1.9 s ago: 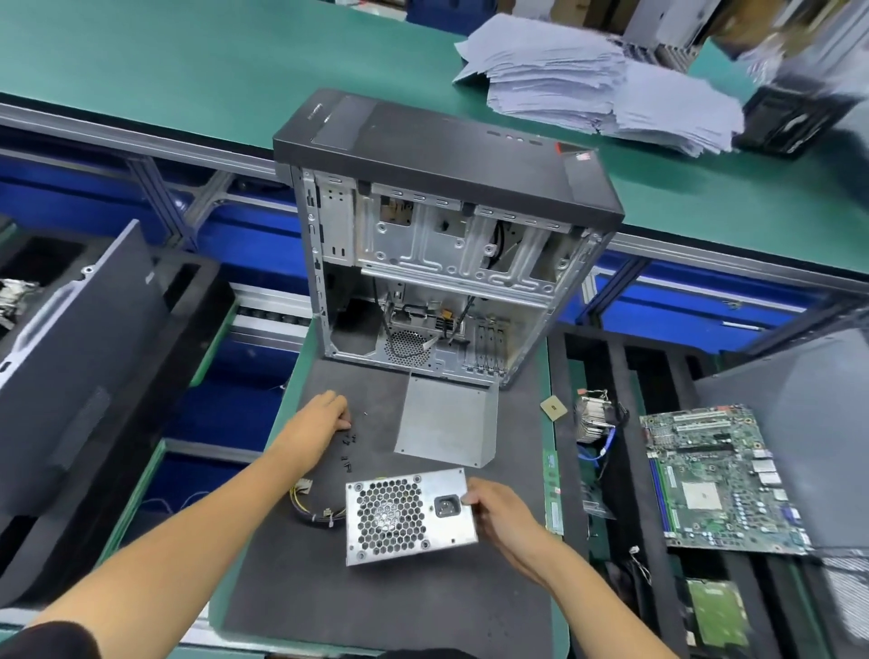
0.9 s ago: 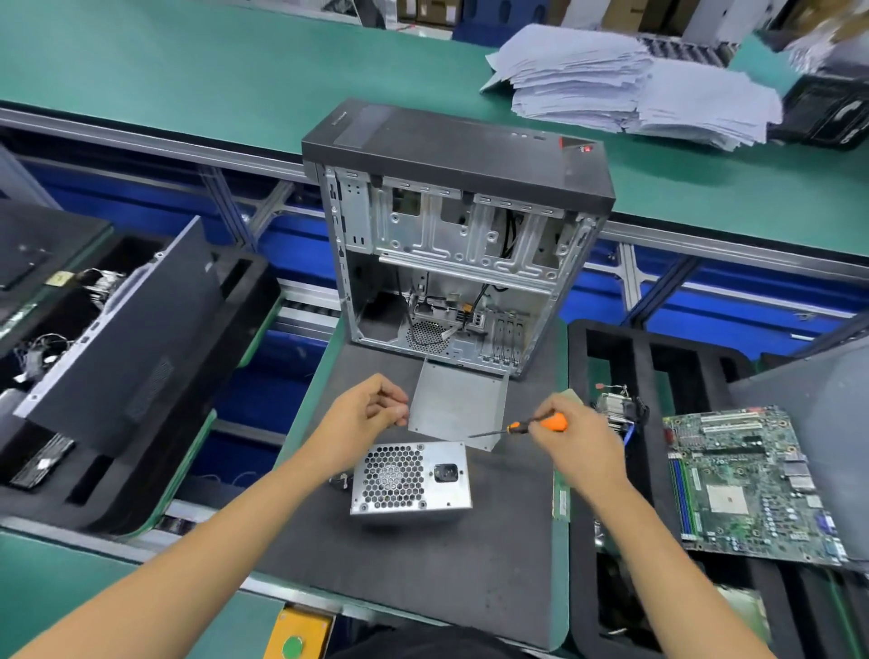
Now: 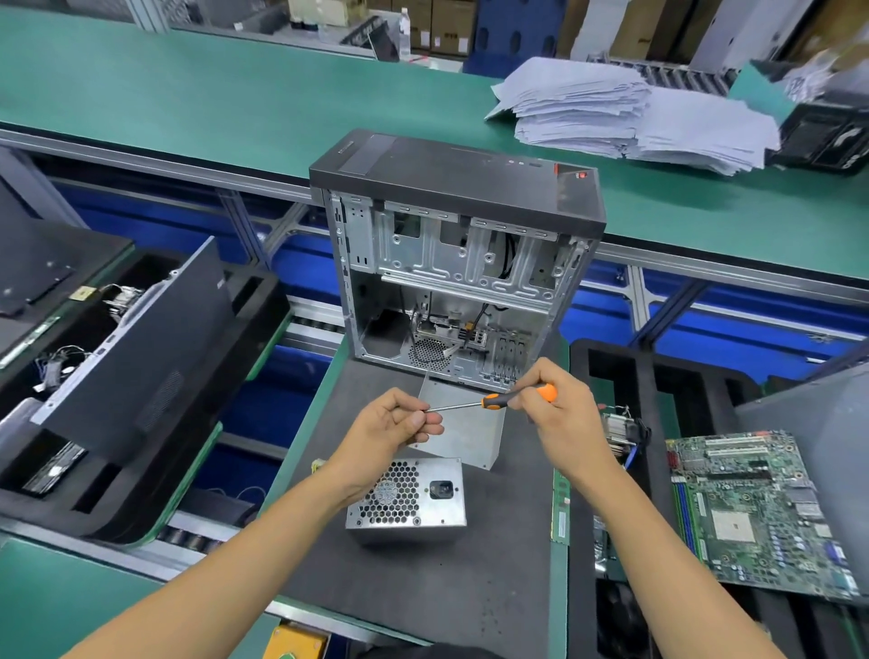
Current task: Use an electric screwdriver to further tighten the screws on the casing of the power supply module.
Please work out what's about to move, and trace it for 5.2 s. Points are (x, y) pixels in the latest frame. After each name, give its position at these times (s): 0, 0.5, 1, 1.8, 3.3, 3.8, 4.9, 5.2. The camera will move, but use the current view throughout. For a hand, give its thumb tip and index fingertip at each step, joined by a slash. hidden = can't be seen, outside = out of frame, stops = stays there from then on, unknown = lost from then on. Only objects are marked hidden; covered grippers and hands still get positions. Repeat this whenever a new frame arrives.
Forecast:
orange and black screwdriver: (497, 401) (497, 404) (524, 420) (520, 431) (484, 449) (468, 457) (458, 466) (453, 473)
small black screw: (425, 410) (429, 418) (458, 452) (463, 467) (453, 483) (452, 489) hidden hidden
left hand: (422, 415)/(424, 411) (424, 417)/(433, 405) (461, 440)/(451, 461) (434, 492)/(441, 492) (454, 486)/(449, 492) (455, 493)/(447, 492) (457, 493)/(437, 492) (453, 485)/(429, 476)
right hand: (515, 402)/(520, 405) (515, 403)/(517, 401) (545, 418)/(544, 411) (538, 423)/(531, 416) (494, 438)/(497, 430) (477, 446)/(477, 441) (457, 448)/(457, 438) (454, 456)/(452, 444)

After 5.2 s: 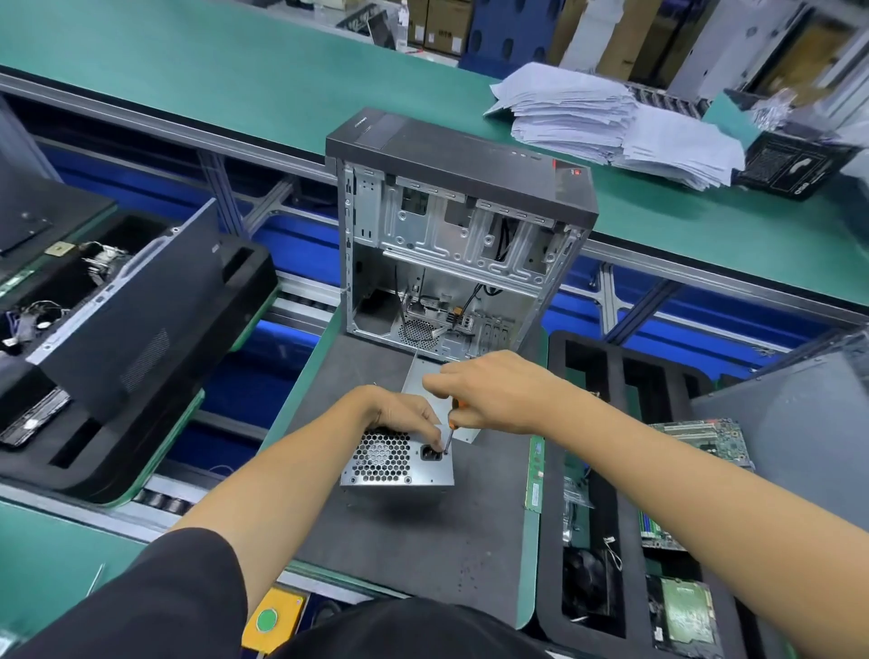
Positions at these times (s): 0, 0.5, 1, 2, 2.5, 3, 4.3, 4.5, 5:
left hand: (441, 449)/(420, 438) (439, 446)/(426, 446) (439, 445)/(422, 442) (441, 445)/(434, 435) (440, 444)/(441, 431) (442, 443)/(445, 432) (438, 441)/(446, 423) (440, 438)/(443, 430) (440, 441)/(442, 422)
right hand: (453, 411)/(454, 399) (452, 403)/(456, 395) (452, 400)/(456, 395) (449, 404)/(434, 398) (459, 403)/(441, 401) (439, 403)/(439, 394) (445, 396)/(442, 389) (457, 402)/(434, 404) (442, 400)/(436, 389)

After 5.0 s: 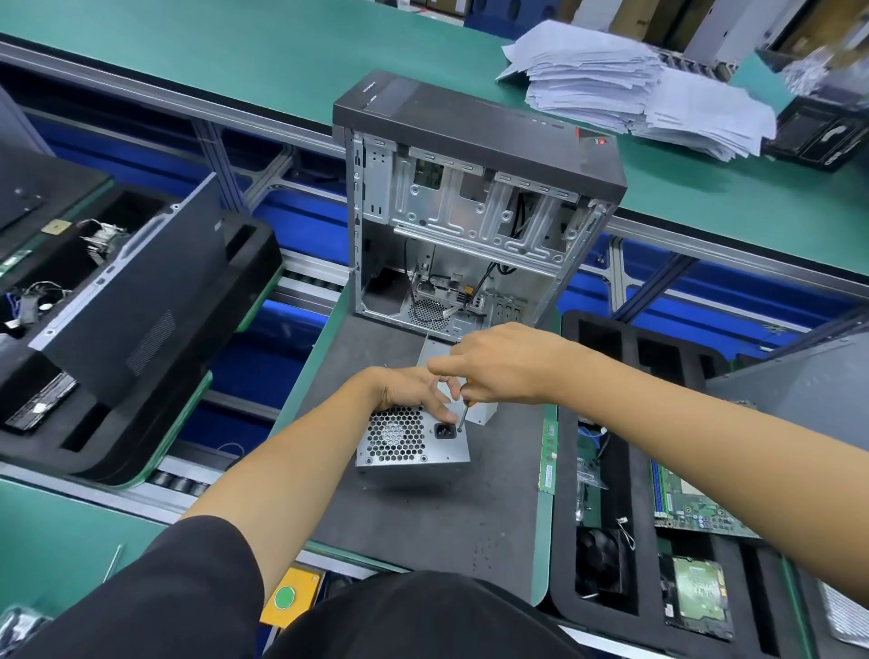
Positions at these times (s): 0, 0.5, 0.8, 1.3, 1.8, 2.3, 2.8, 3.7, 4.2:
orange and black screwdriver: (466, 406) (467, 399) (464, 401) (471, 397) (467, 397) (467, 395) (475, 351) (457, 344) (466, 360)
small black screw: hidden hidden hidden hidden hidden hidden hidden (408, 364) (413, 381)
left hand: (455, 425)/(456, 405) (457, 424)/(457, 412) (457, 424)/(460, 416) (457, 425)/(458, 404) (456, 426)/(467, 409) (395, 345)/(390, 343) (381, 362)/(378, 359) (398, 377)/(400, 370) (411, 383)/(411, 381)
right hand: (460, 387)/(453, 374) (482, 389)/(454, 385) (467, 392)/(451, 386) (484, 381)/(456, 383) (482, 379)/(449, 374) (471, 365)/(489, 357) (483, 337)/(498, 328) (484, 331)/(494, 323) (493, 348)/(504, 338)

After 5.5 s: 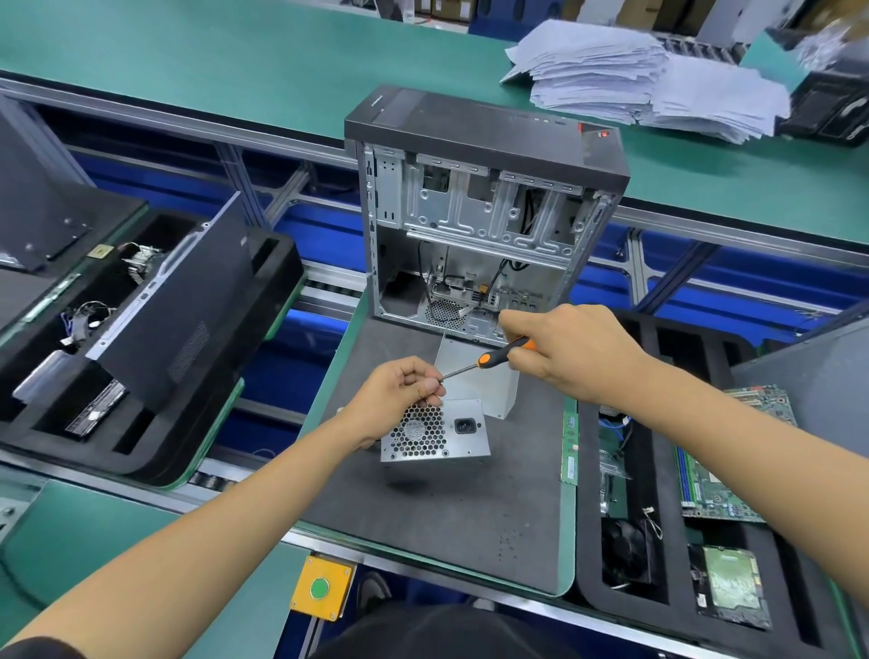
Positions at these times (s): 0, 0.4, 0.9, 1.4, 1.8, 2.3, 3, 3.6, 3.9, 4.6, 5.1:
orange and black screwdriver: (492, 359) (492, 361) (493, 392) (481, 394) (477, 395) (469, 390) (463, 392) (457, 387) (459, 384) (453, 393) (453, 400)
small black screw: (440, 379) (446, 380) (456, 420) (450, 421) (450, 422) (450, 423) hidden hidden hidden hidden hidden
left hand: (431, 385)/(437, 385) (437, 381)/(446, 379) (443, 393)/(436, 401) (452, 401)/(446, 411) (452, 400)/(443, 411) (455, 408)/(455, 402) (453, 431)/(453, 419) (446, 428)/(443, 428) (447, 428)/(441, 426) (451, 429)/(447, 423) (449, 428)/(441, 429)
right hand: (517, 347)/(527, 342) (514, 353)/(517, 345) (514, 379)/(517, 373) (498, 383)/(502, 375) (490, 383)/(495, 377) (468, 375)/(482, 368) (460, 383)/(461, 374) (470, 374)/(457, 373) (464, 368)/(461, 363) (463, 385)/(444, 383) (447, 385)/(434, 374)

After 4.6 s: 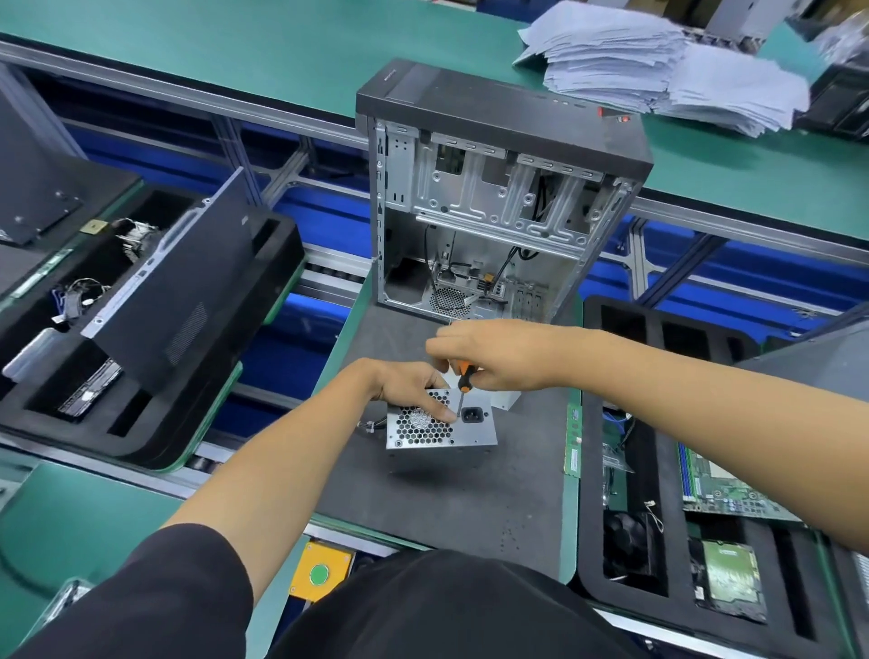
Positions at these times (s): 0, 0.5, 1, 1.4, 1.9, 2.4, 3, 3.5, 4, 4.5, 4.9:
left hand: (458, 418)/(452, 412) (456, 418)/(447, 418) (454, 418)/(448, 419) (453, 418)/(448, 419) (455, 418)/(444, 419) (456, 419)/(443, 419) (458, 419)/(440, 415) (455, 421)/(461, 394) (455, 421)/(453, 412) (457, 420)/(449, 420) (456, 421)/(441, 419)
right hand: (475, 375)/(456, 372) (459, 374)/(445, 362) (482, 365)/(458, 357) (470, 363)/(464, 353) (468, 369)/(452, 357) (486, 366)/(462, 366) (460, 369)/(453, 366) (452, 375)/(444, 370) (456, 372)/(455, 367) (464, 364)/(469, 358) (479, 363)/(471, 360)

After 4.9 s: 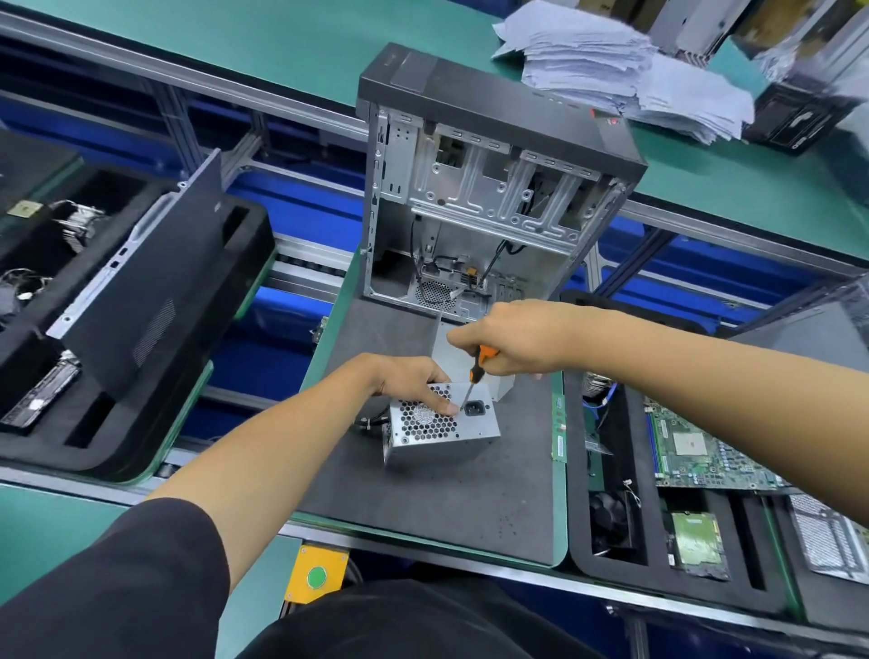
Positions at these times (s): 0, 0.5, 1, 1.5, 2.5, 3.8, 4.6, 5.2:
orange and black screwdriver: (477, 372) (486, 370) (487, 367) (491, 340) (461, 351) (450, 353) (451, 354) (441, 318)
left hand: (459, 414)/(443, 412) (459, 414)/(448, 413) (455, 407)/(445, 388) (442, 385)/(434, 400) (442, 385)/(441, 394) (441, 384)/(435, 396) (441, 385)/(438, 394) (374, 360)/(367, 354)
right hand: (493, 356)/(488, 353) (502, 352)/(496, 339) (492, 344)/(507, 339) (508, 329)/(519, 321) (483, 348)/(490, 339) (471, 363)/(474, 360) (475, 355)/(475, 359) (469, 322)/(462, 319)

